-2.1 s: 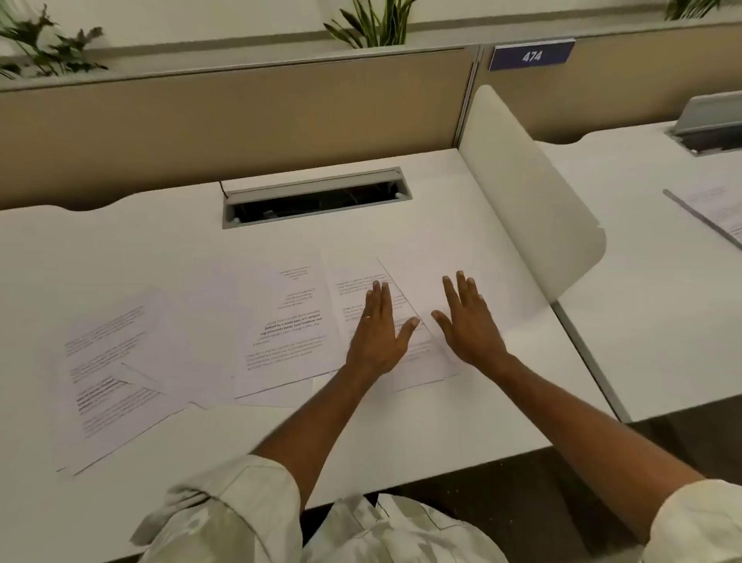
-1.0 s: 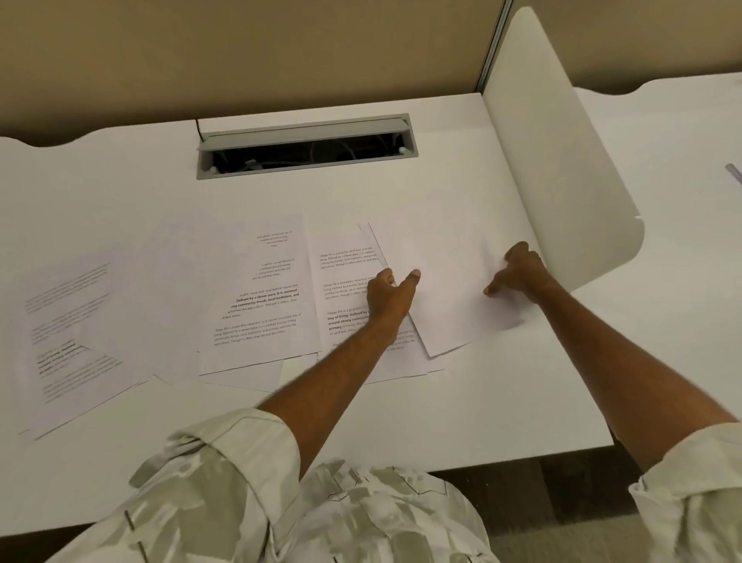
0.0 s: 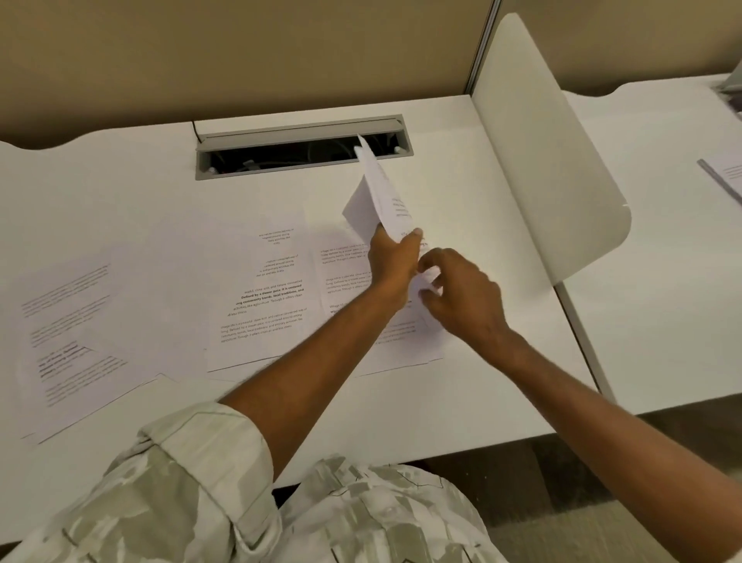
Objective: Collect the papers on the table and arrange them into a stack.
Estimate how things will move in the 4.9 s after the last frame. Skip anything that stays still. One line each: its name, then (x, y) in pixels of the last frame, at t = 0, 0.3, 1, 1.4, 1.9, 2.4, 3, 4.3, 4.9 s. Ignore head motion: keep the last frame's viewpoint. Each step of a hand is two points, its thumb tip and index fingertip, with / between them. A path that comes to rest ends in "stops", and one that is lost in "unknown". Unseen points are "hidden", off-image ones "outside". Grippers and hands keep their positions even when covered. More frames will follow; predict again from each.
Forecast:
white paper sheets: (388, 215) (383, 249) (343, 321) (385, 325) (417, 310) (378, 304) (372, 306) (407, 265) (387, 273)
left hand: (419, 228)/(399, 219) (373, 244)/(370, 226) (296, 299)/(298, 290) (330, 312)/(332, 301) (369, 303)/(369, 290) (329, 303)/(326, 287) (321, 308)/(319, 293) (359, 274)/(342, 265) (345, 266)/(338, 258)
right hand: (419, 291)/(420, 269) (440, 239)/(440, 241) (381, 305)/(386, 289) (420, 310)/(421, 307) (449, 302)/(453, 295) (410, 297)/(425, 278) (397, 296)/(412, 290) (436, 266)/(437, 247) (424, 273)/(430, 261)

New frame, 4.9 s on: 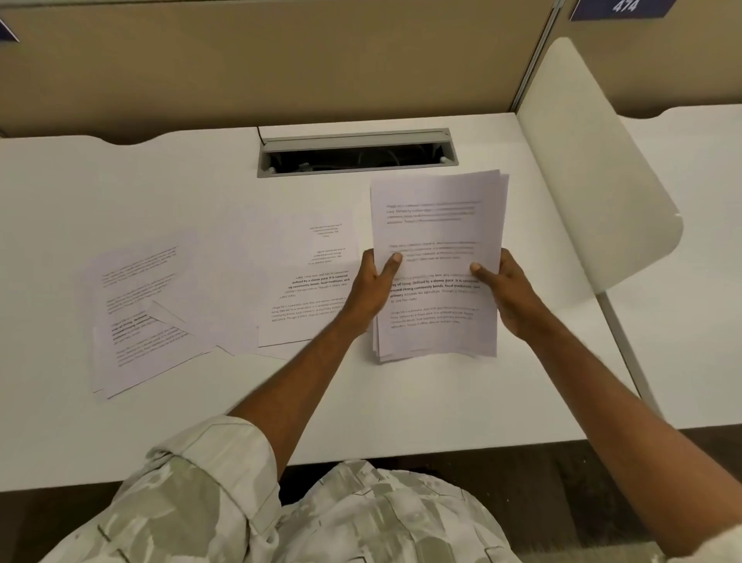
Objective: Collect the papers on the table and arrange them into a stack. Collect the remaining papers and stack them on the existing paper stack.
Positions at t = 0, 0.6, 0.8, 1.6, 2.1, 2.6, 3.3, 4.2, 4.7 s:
white paper sheets: (437, 265) (410, 308) (401, 314) (197, 296) (129, 294) (103, 306) (129, 312) (146, 313) (139, 316)
white paper sheets: (230, 279) (230, 279) (230, 279) (230, 279) (230, 279) (230, 279) (242, 271) (244, 230) (46, 165)
left hand: (398, 256)/(390, 250) (374, 276)/(369, 268) (359, 283)/(355, 278) (154, 298)/(160, 276) (87, 295)/(98, 275) (59, 306)/(73, 288) (90, 306)/(101, 289) (105, 310)/(116, 295) (102, 315)/(82, 277)
right hand: (472, 268)/(476, 258) (440, 300)/(442, 288) (436, 309)/(430, 294) (285, 284)/(287, 293) (249, 289)/(297, 262) (251, 288)/(299, 264) (238, 233)/(268, 205) (237, 201)/(252, 192) (95, 150)/(109, 147)

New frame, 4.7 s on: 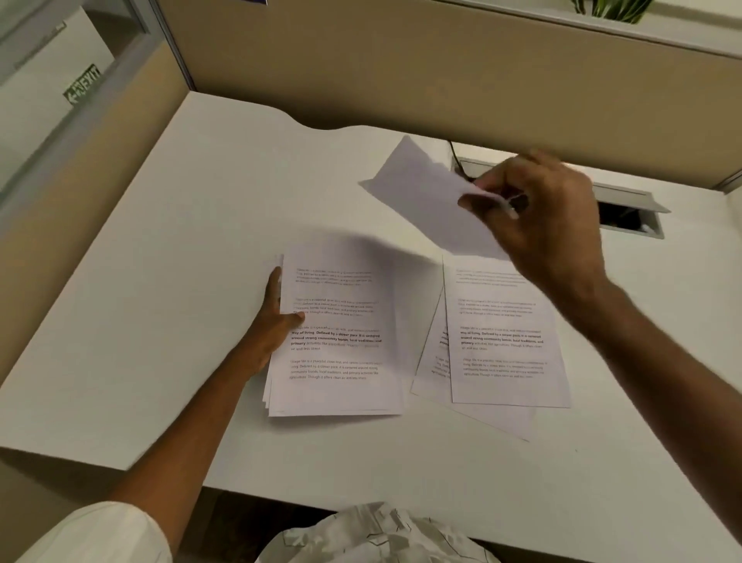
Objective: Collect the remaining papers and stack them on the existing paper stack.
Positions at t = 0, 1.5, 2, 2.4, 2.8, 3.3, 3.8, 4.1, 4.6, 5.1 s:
white paper sheets: (336, 327) (360, 388) (351, 380) (338, 349) (334, 356) (365, 343) (413, 333) (376, 343) (340, 325) (340, 331)
white paper sheets: (438, 203) (411, 321) (414, 323) (442, 328) (394, 347) (369, 343) hidden hidden hidden hidden
white paper sheets: (316, 265) (316, 265) (316, 265) (316, 265) (316, 265) (316, 265) (316, 265) (316, 265) (325, 300) (333, 331)
left hand: (304, 319)/(288, 272) (326, 334)/(328, 313) (340, 338)/(331, 314) (311, 307)/(330, 318) (315, 328)/(296, 289) (331, 324)/(294, 273) (406, 305)/(392, 266) (330, 315)/(321, 298) (309, 326)/(275, 299) (306, 324)/(257, 292)
right hand: (472, 192)/(480, 189) (489, 330)/(481, 316) (443, 346)/(459, 332) (459, 324)/(465, 306) (418, 323)/(422, 314) (391, 306)/(406, 296) (452, 301)/(426, 307) (410, 314)/(408, 304) (378, 313)/(392, 280) (375, 305)/(387, 301)

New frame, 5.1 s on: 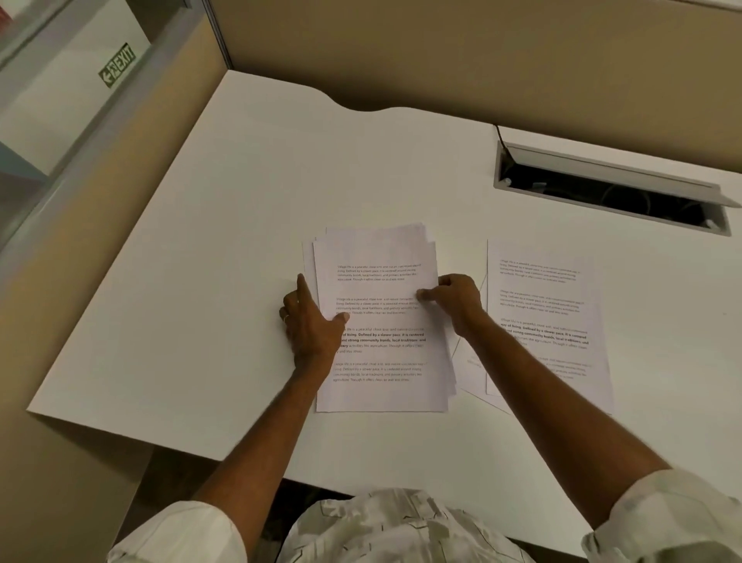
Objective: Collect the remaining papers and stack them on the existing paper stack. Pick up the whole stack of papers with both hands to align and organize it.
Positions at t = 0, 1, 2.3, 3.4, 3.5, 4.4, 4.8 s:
white paper sheets: (380, 322) (391, 266) (380, 311) (397, 316) (419, 311) (563, 335) (545, 340)
white paper sheets: (547, 325) (547, 325) (547, 325) (547, 325) (547, 325) (547, 325) (536, 354)
left hand: (346, 313)/(298, 279) (339, 262)/(335, 250) (343, 298)/(331, 291) (364, 315)/(355, 307) (381, 306)/(382, 298) (526, 328)/(505, 296) (517, 321)/(488, 286)
right hand: (417, 296)/(428, 292) (436, 275)/(438, 257) (413, 312)/(432, 296) (442, 307)/(445, 303) (466, 307)/(469, 302) (604, 353)/(615, 343) (584, 348)/(605, 336)

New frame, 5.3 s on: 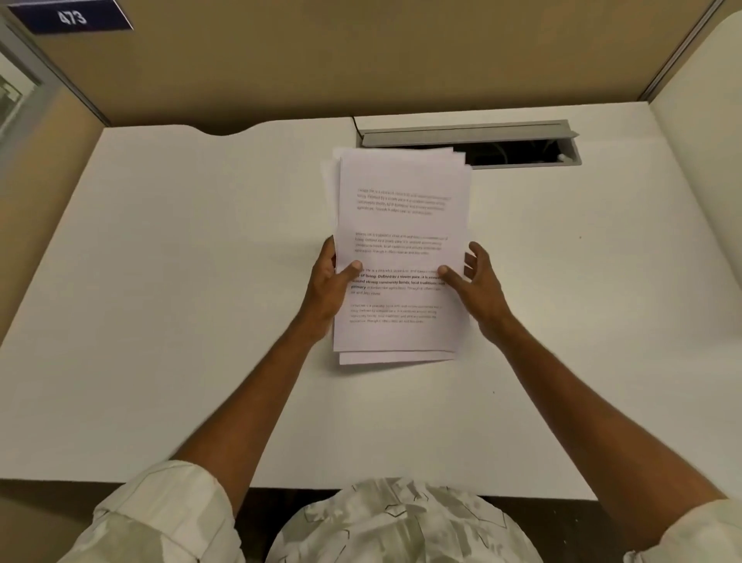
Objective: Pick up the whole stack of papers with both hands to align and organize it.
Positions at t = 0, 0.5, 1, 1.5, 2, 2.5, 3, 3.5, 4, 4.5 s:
white paper sheets: (400, 255) (350, 228) (342, 248) (341, 248) (347, 253) (345, 252) (302, 209) (319, 252) (340, 302) (340, 292)
left hand: (361, 264)/(355, 237) (302, 253)/(286, 217) (279, 252)/(282, 230) (278, 266)/(287, 256) (281, 273)/(288, 262) (274, 283)/(286, 269) (264, 282)/(278, 271) (199, 245)/(182, 228) (254, 293)/(264, 280) (258, 298)/(265, 280)
right hand: (440, 267)/(467, 246) (399, 257)/(405, 234) (393, 273)/(402, 242) (394, 283)/(389, 259) (402, 279)/(401, 266) (400, 283)/(399, 267) (392, 280)/(397, 261) (395, 276)/(393, 260) (409, 295)/(403, 283) (420, 304)/(421, 282)

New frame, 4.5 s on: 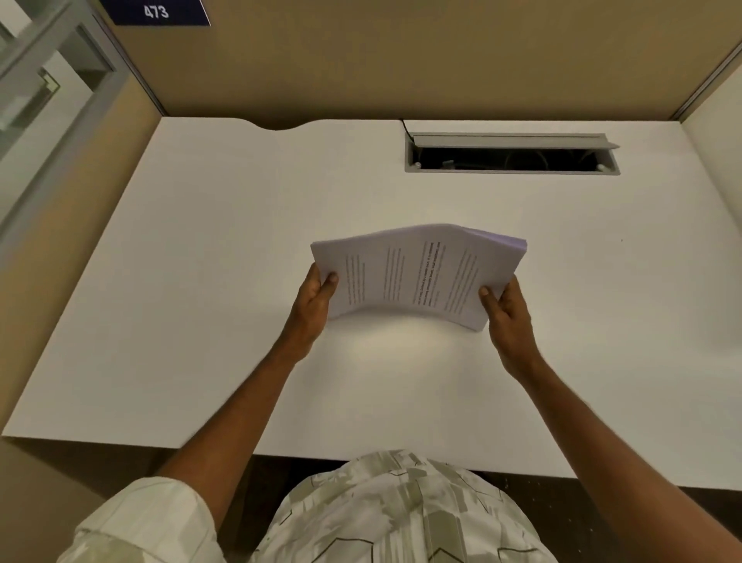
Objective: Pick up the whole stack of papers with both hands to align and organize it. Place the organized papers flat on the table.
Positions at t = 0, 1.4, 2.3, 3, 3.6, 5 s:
white paper sheets: (412, 273) (418, 302) (407, 266) (423, 269) (404, 309) (347, 179)
left hand: (335, 274)/(341, 257) (327, 294)/(335, 287) (355, 200)/(357, 210) (348, 268)/(358, 261) (344, 293)/(342, 288) (297, 161)/(297, 164)
right hand: (486, 288)/(486, 268) (512, 319)/(499, 301) (444, 238)/(436, 220) (485, 242)/(472, 234) (454, 290)/(451, 287) (389, 172)/(395, 171)

